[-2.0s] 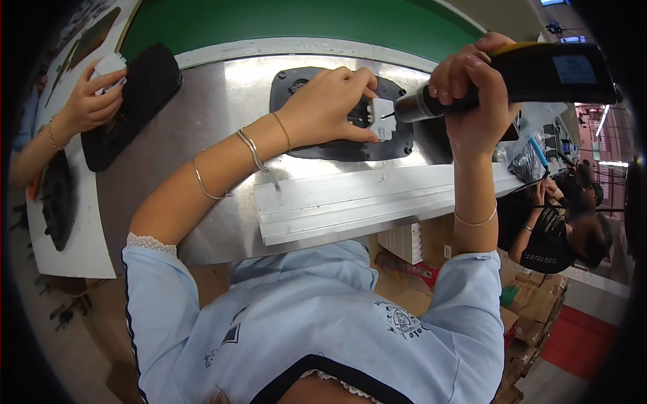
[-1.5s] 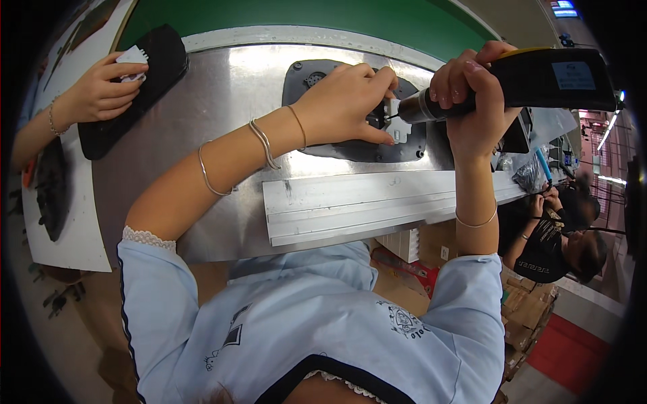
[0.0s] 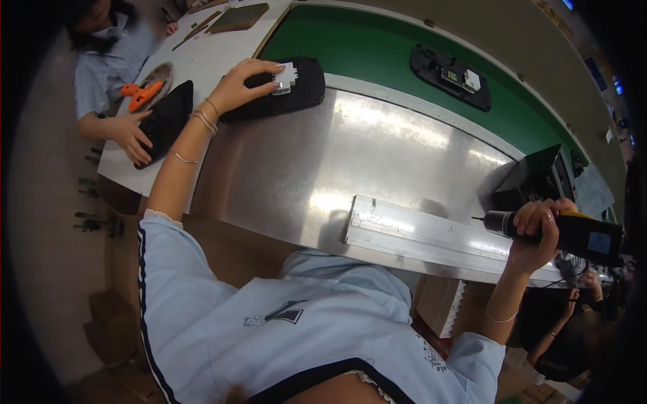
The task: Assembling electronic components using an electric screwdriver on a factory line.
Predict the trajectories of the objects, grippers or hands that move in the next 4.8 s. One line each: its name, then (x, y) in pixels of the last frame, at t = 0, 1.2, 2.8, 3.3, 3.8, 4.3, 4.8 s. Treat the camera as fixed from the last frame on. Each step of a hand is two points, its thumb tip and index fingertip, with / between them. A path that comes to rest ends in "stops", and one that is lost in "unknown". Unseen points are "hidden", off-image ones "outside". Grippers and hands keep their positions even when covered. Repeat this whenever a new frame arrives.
black and yellow electric screwdriver: (558, 231) (556, 269) (553, 266) (552, 266) (552, 265) (553, 266) (540, 276)
black plastic base plate assembly: (271, 89) (416, 165) (416, 165) (414, 169) (414, 170) (418, 171) (437, 171)
white plastic gearbox with motor: (284, 78) (437, 166) (436, 166) (435, 169) (433, 176) stops
left hand: (272, 86)/(281, 72) (427, 184)/(445, 152) (423, 185)/(434, 150) (420, 186)/(433, 154) (417, 191)/(432, 162) (418, 195)/(454, 156) (413, 193)/(435, 163)
right hand: (549, 214)/(555, 201) (549, 250)/(555, 238) (545, 244)/(551, 234) (545, 244)/(551, 234) (545, 244)/(551, 232) (544, 244)/(551, 234) (548, 255)/(555, 225)

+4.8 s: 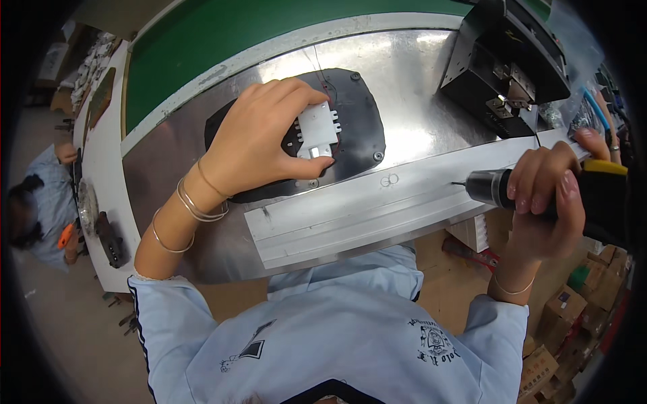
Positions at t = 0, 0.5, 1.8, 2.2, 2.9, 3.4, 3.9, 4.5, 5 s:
black and yellow electric screwdriver: (566, 197) (569, 187) (569, 187) (569, 187) (569, 187) (574, 163) (616, 155) hidden (501, 10)
black plastic base plate assembly: (295, 134) (293, 133) (284, 136) (284, 137) (286, 136) (286, 139) (289, 137) (291, 135) (282, 137)
left hand: (321, 157)/(325, 101) (324, 158)/(324, 106) (323, 154)/(318, 102) (325, 153)/(320, 100) (328, 153)/(317, 100) (320, 157)/(315, 104) stops
right hand: (571, 182)/(568, 115) (481, 270)/(528, 242) (350, 185)/(344, 148) (348, 185)/(342, 148) unknown

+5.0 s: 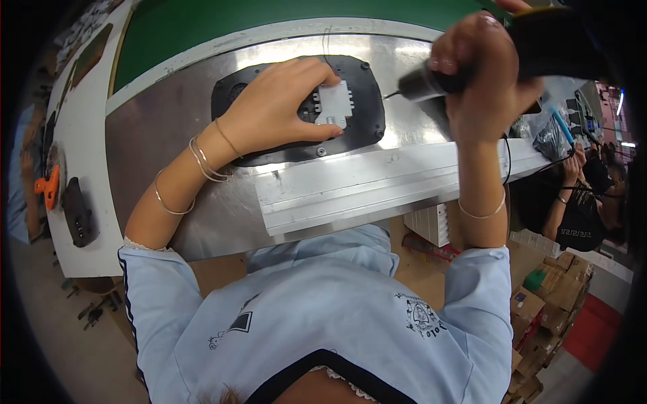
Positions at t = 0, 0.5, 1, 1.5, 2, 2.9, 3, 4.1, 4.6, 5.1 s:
black and yellow electric screwdriver: (511, 53) (469, 23) (443, 16) (585, 125) (578, 103) (505, 55) (506, 56) (573, 117) (590, 115) (573, 109)
black plastic base plate assembly: (297, 110) (296, 111) (297, 111) (327, 108) (300, 107) (306, 111) (306, 111) (305, 109) (309, 105) (310, 104)
white plastic gearbox with motor: (334, 104) (338, 106) (337, 105) (366, 99) (337, 100) (351, 107) (352, 107) (350, 105) (350, 102) (356, 98)
left hand: (334, 128)/(331, 86) (340, 129)/(335, 88) (340, 129)/(334, 89) (373, 126)/(377, 70) (339, 128)/(339, 64) (342, 135)/(352, 85) (342, 135)/(352, 85) (342, 132)/(348, 83) (342, 130)/(348, 80) (350, 127)/(355, 72)
right hand: (493, 11)/outside outside outside (574, 96)/(581, 59) (558, 71)/(566, 66) (452, 31)/outside (454, 33)/(457, 0) (559, 77)/(560, 43) (569, 81)/(580, 80) (548, 67)/(555, 32)

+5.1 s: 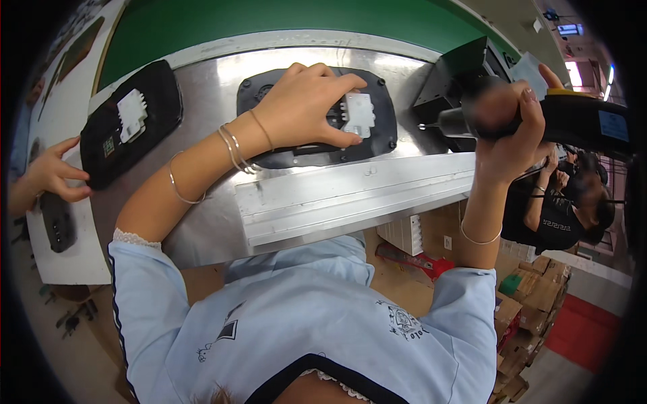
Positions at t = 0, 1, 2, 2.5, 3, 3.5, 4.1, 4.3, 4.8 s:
black and yellow electric screwdriver: (544, 118) (458, 47) (439, 31) (563, 131) (566, 138) (548, 121) (469, 56) (458, 55) (459, 57)
black plastic base plate assembly: (316, 116) (304, 116) (311, 117) (324, 120) (339, 112) (336, 112) (315, 113) stops
white plastic gearbox with motor: (359, 113) (351, 117) (355, 119) (363, 116) (373, 111) (372, 111) (359, 115) stops
left hand: (353, 139)/(358, 89) (359, 143)/(353, 92) (356, 141)/(348, 96) (353, 140)/(355, 97) (353, 143)/(355, 98) (352, 140)/(355, 96) (360, 142)/(360, 99) stops
right hand: (526, 89)/(533, 61) (412, 32)/(424, 8) (392, 19)/outside (542, 101)/(556, 97) (550, 113)/(560, 107) (532, 98)/(540, 85) (434, 40)/(441, 13) (422, 41)/(429, 15) (405, 43)/(415, 25)

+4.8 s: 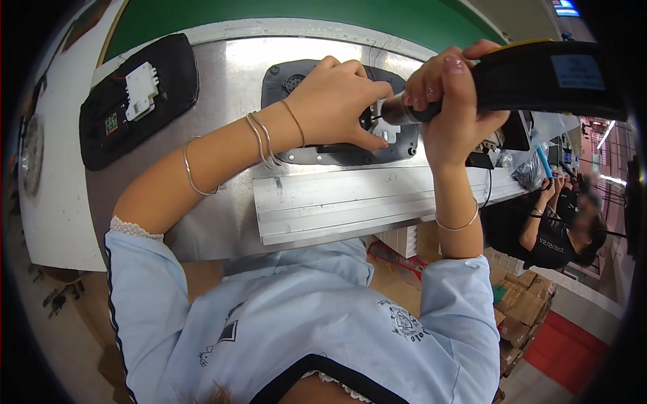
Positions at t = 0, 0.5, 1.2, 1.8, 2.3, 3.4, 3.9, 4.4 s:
black and yellow electric screwdriver: (500, 83) (546, 203) (527, 215) (526, 250) (544, 262) (558, 145) (506, 70) (490, 60)
black plastic base plate assembly: (340, 112) (351, 96) (472, 40) stops
white plastic gearbox with motor: (386, 124) (390, 116) (456, 24) stops
black plastic base plate assembly: (139, 101) (139, 101) (140, 102) (294, 107) (305, 112) (304, 115) stops
left hand: (380, 146)/(379, 103) (380, 127)/(384, 87) (136, 108)/(133, 74) (295, 131)/(294, 93) (349, 105)/(350, 66) (339, 139)/(345, 92) (343, 142)/(347, 95) (346, 143)/(347, 96)
right hand: (450, 57)/(462, 40) (521, 175)/(534, 144) (512, 199)/(519, 174) (514, 235)/(524, 210) (545, 246)/(555, 216) (539, 116)/(548, 92) (457, 43)/(469, 29) (437, 36)/(449, 23)

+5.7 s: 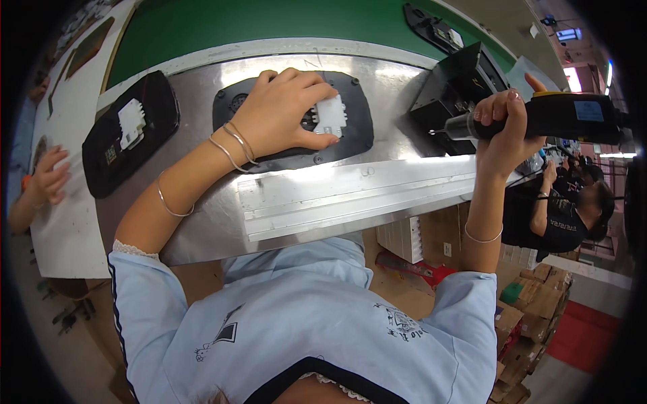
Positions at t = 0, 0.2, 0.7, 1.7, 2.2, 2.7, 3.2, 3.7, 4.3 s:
black and yellow electric screwdriver: (536, 118) (493, 80) (460, 56) (566, 125) (545, 113) (449, 37) (409, 25) (396, 22) (466, 45)
left hand: (328, 138)/(328, 95) (330, 139)/(329, 97) (334, 142)/(331, 98) (326, 141)/(328, 97) (325, 147)/(325, 96) (330, 146)/(322, 98) (335, 148)/(327, 99) stops
right hand: (509, 90)/(519, 73) (453, 60)/(465, 35) (408, 42)/(420, 27) (546, 98)/(556, 96) (522, 91)/(530, 85) (394, 29)/(408, 1) (357, 22)/outside (344, 23)/outside (423, 25)/outside

